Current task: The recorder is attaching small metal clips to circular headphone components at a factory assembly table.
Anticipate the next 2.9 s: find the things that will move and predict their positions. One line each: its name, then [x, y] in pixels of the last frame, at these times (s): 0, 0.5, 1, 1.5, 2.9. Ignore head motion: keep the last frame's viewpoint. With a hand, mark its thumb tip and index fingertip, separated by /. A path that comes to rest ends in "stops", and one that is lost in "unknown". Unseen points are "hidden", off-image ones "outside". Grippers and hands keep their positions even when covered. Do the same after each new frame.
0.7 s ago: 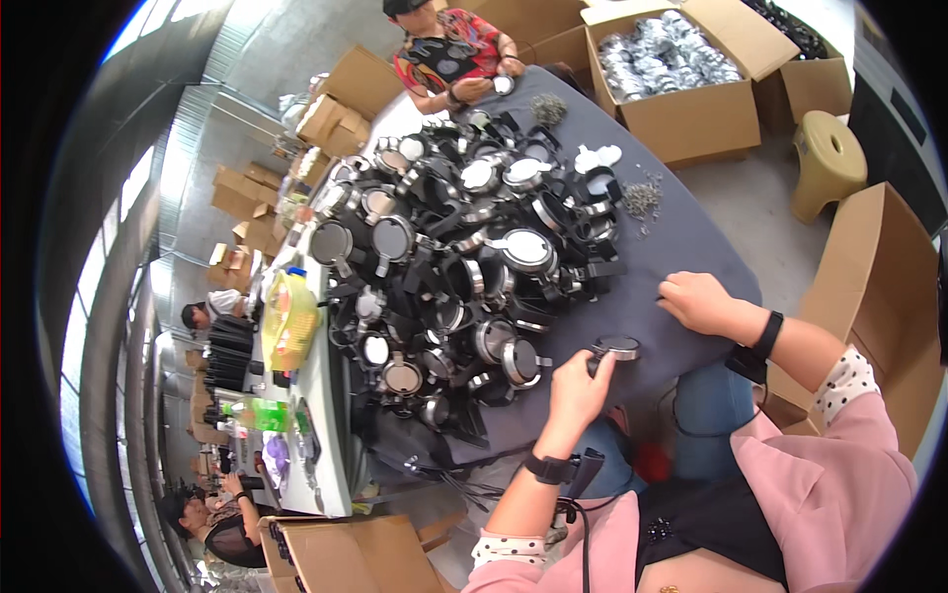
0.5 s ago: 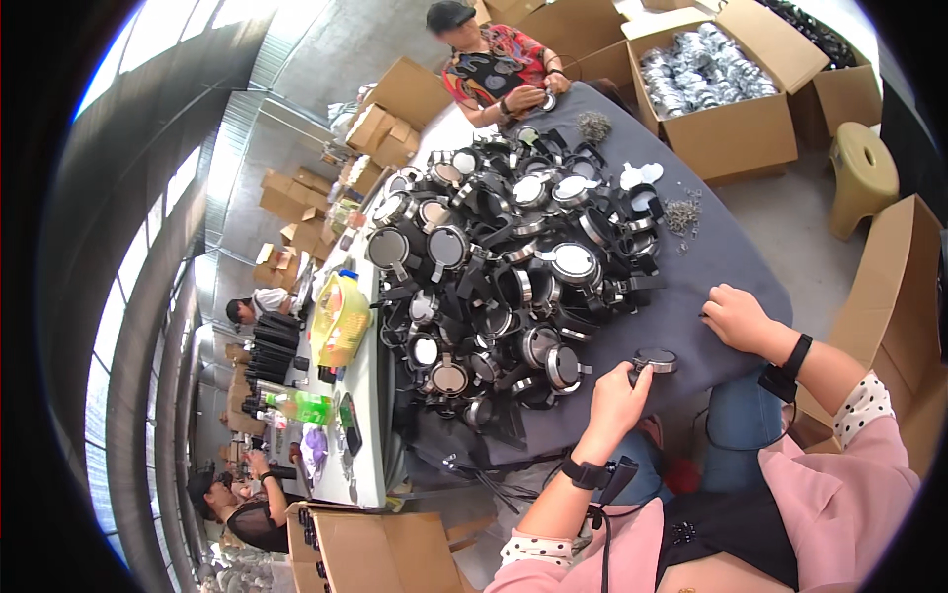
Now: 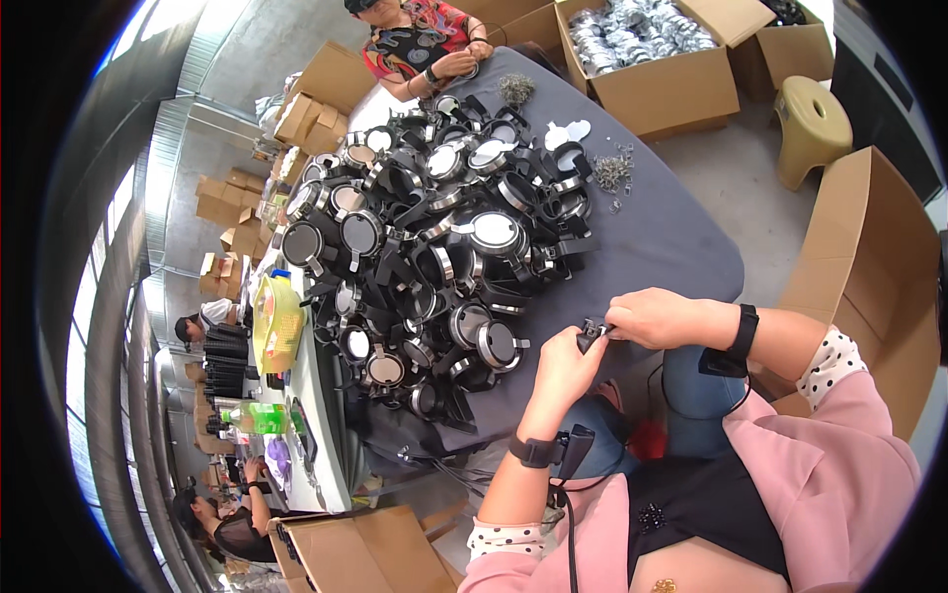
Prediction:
round black lid with silver rim: [595, 332] [599, 335] [600, 336] [600, 337] [355, 184]
left hand: [603, 337]/[584, 341] [609, 339]/[592, 349] [611, 341]/[594, 346] [611, 343]/[594, 350] [383, 182]/[353, 182]
right hand: [617, 338]/[622, 325] [617, 342]/[627, 325] [620, 342]/[628, 328] [621, 339]/[627, 325] [651, 283]/[663, 278]

